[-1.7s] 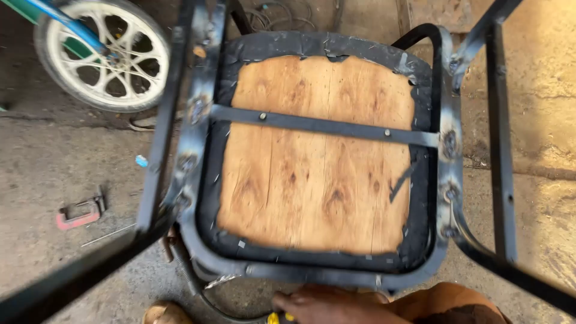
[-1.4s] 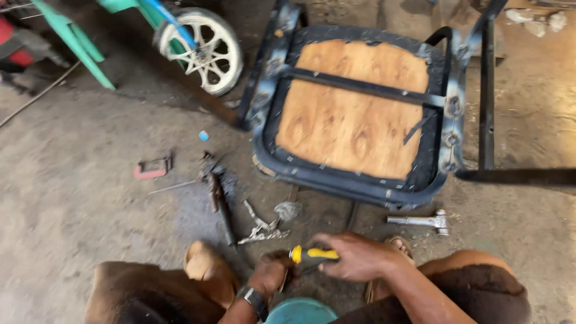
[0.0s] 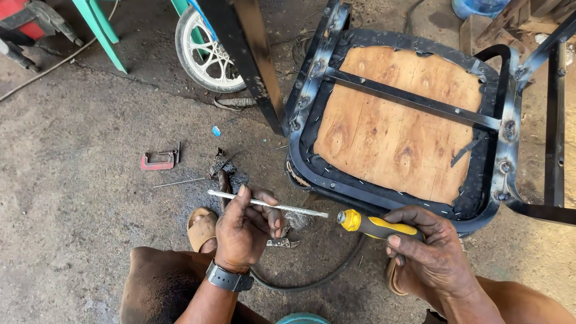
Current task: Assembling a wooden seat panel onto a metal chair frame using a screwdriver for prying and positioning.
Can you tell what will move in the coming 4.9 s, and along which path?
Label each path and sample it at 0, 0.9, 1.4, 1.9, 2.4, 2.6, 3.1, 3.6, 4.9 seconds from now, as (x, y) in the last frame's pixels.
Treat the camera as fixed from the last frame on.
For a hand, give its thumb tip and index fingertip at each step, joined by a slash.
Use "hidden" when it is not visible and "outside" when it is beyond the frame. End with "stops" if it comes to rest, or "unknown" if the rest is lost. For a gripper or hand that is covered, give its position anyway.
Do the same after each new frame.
yellow and grey screwdriver handle: (380, 228) (348, 264) (334, 261) (328, 262) (375, 247) (379, 248) (487, 144) (431, 130) (401, 131)
metal screwdriver shaft: (268, 204) (278, 221) (275, 228) (291, 236) (291, 225) (301, 217) (376, 176) (355, 165) (346, 161)
left hand: (244, 189)/(275, 203) (276, 211)/(297, 231) (278, 219)/(295, 240) (308, 238)/(322, 248) (297, 218)/(320, 229) (299, 207)/(327, 222) (318, 197)/(319, 181) (332, 205)/(332, 175) (334, 214)/(334, 175)
right hand: (390, 238)/(388, 220) (338, 265)/(321, 240) (318, 259)/(315, 260) (313, 265)/(320, 264) (376, 261)/(380, 241) (385, 267)/(395, 250) (508, 136)/(536, 99) (426, 122)/(456, 91) (385, 143)/(400, 93)

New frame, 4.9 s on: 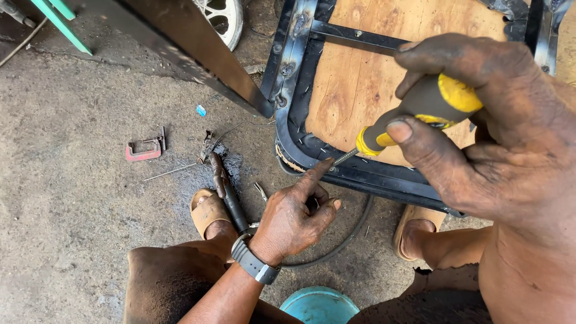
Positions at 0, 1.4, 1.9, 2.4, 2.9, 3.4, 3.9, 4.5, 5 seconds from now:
yellow and grey screwdriver handle: (421, 112) (409, 108) (386, 126) (383, 122) (385, 145) (387, 126) (395, 126) (401, 132) (407, 127)
metal screwdriver shaft: (346, 157) (342, 157) (329, 173) hidden hidden hidden (336, 175) (342, 183) (350, 177)
left hand: (335, 206)/(332, 159) (333, 209)/(332, 160) (330, 206)/(329, 162) (360, 170)/(364, 119) (365, 181)/(369, 139) (371, 176)/(355, 145) (329, 177)/(333, 157) (331, 173)/(334, 158) (335, 174)/(331, 161)
right hand: (398, 130)/(419, 55) (364, 125)/(391, 56) (345, 147)/(353, 83) (363, 130)/(356, 65) (374, 167)/(346, 102) (345, 147)/(363, 62) (382, 139)/(371, 80) (373, 157)/(375, 85) (393, 130)/(386, 69)

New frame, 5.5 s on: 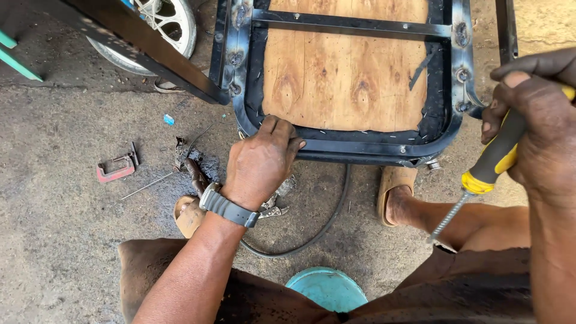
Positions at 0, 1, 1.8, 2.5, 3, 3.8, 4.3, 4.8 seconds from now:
yellow and grey screwdriver handle: (506, 144) (391, 195) (385, 194) (349, 199) (351, 200) (366, 184) (392, 64) (379, 56)
metal screwdriver shaft: (448, 218) (386, 244) (381, 242) (370, 251) (371, 249) (352, 234) (326, 123) (316, 109)
left hand: (302, 143)/(284, 138) (300, 148)/(290, 140) (294, 149)/(287, 142) (295, 147)/(294, 135) (302, 148)/(289, 140) (295, 147)/(295, 140) (290, 155)/(291, 137) (295, 154)/(298, 141)
right hand: (503, 91)/(506, 72) (376, 164)/(368, 164) (365, 164)/(356, 163) (321, 186)/(318, 187) (322, 185)/(319, 185) (351, 154)/(345, 152) outside outside

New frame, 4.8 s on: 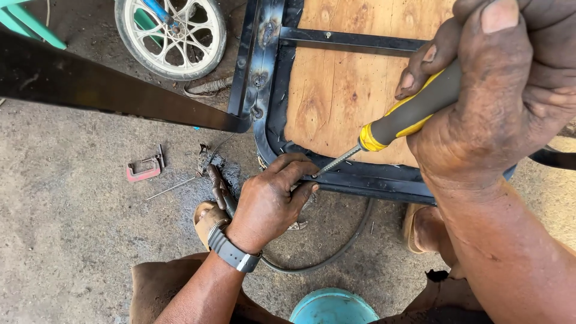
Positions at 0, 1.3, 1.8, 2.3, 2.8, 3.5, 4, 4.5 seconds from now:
yellow and grey screwdriver handle: (419, 108) (343, 143) (362, 131) (370, 119) (502, 111) (544, 113) (575, 127) outside
metal screwdriver shaft: (337, 162) (322, 176) (328, 174) (333, 171) (392, 170) (412, 161) (439, 166) (480, 204)
left hand: (314, 186)/(317, 172) (315, 181)/(314, 170) (316, 181)/(299, 176) (314, 185)/(314, 167) (321, 176)/(306, 171) (314, 177)/(303, 171) (296, 179)/(301, 175) (306, 159)/(291, 166)
right hand: (503, 13)/(479, 18) (358, 175)/(301, 105) (300, 156)/(315, 66) (357, 140)/(336, 56) (458, 120)/(499, 49) (500, 125)/(544, 63) (526, 131)/outside (560, 185)/outside

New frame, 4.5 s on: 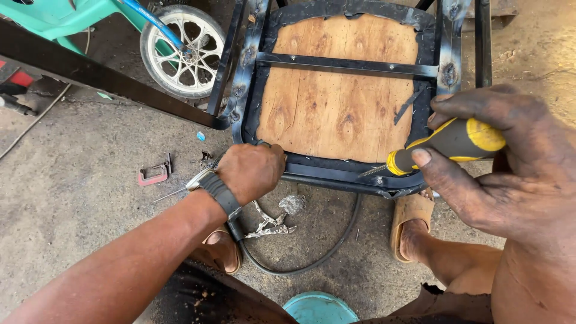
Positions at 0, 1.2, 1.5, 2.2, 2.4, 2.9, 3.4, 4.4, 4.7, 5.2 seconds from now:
yellow and grey screwdriver handle: (445, 144) (410, 138) (419, 139) (418, 103) (396, 100) (344, 96) (343, 98) (269, 123) (280, 115) (260, 113)
metal screwdriver shaft: (373, 171) (353, 167) (357, 166) (336, 150) (314, 148) (277, 144) (277, 146) (257, 161) (259, 162) (244, 164)
left hand: (280, 157)/(269, 163) (280, 168)/(281, 164) (279, 167)/(280, 152) (282, 177)/(275, 163) (288, 183)/(285, 165) (289, 178)/(288, 166) (288, 175)/(290, 167) (290, 170)/(288, 164) stops
right hand: (421, 154)/(447, 105) (390, 152)/(408, 102) (397, 151)/(418, 101) (388, 111)/(444, 51) (373, 110)/(420, 53) (322, 109)/(354, 51) (321, 109)/(349, 61) (244, 126)/(257, 85) (287, 123)/(257, 86) (247, 123)/(227, 73)

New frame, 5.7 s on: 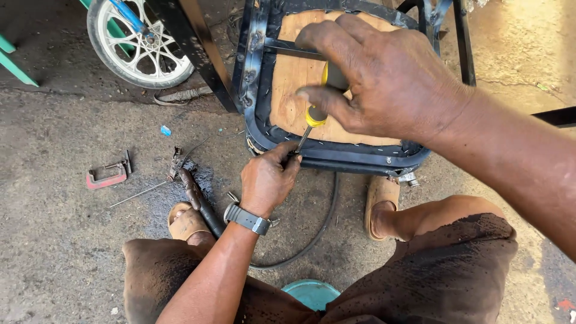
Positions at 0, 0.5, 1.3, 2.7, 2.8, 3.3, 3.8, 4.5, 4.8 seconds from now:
yellow and grey screwdriver handle: (328, 92) (325, 98) (495, 94) (487, 150) (477, 149) (479, 142) (480, 147) (463, 136) (472, 129)
metal screwdriver shaft: (303, 139) (300, 143) (394, 140) (422, 150) (425, 147) (423, 146) stops
small metal screw: (295, 153) (296, 154) (271, 174) hidden hidden hidden hidden hidden hidden
left hand: (297, 158)/(297, 144) (298, 156)/(297, 144) (272, 157)/(278, 156) (385, 169)/(387, 155) stops
right hand: (304, 100)/(303, 41) (331, 112)/(297, 72) (479, 81)/(472, 85) (482, 155)/(473, 150) (482, 158)/(478, 149) (481, 143)/(480, 138) (473, 150)/(482, 129) (472, 149)/(456, 130) (466, 129)/(471, 98)

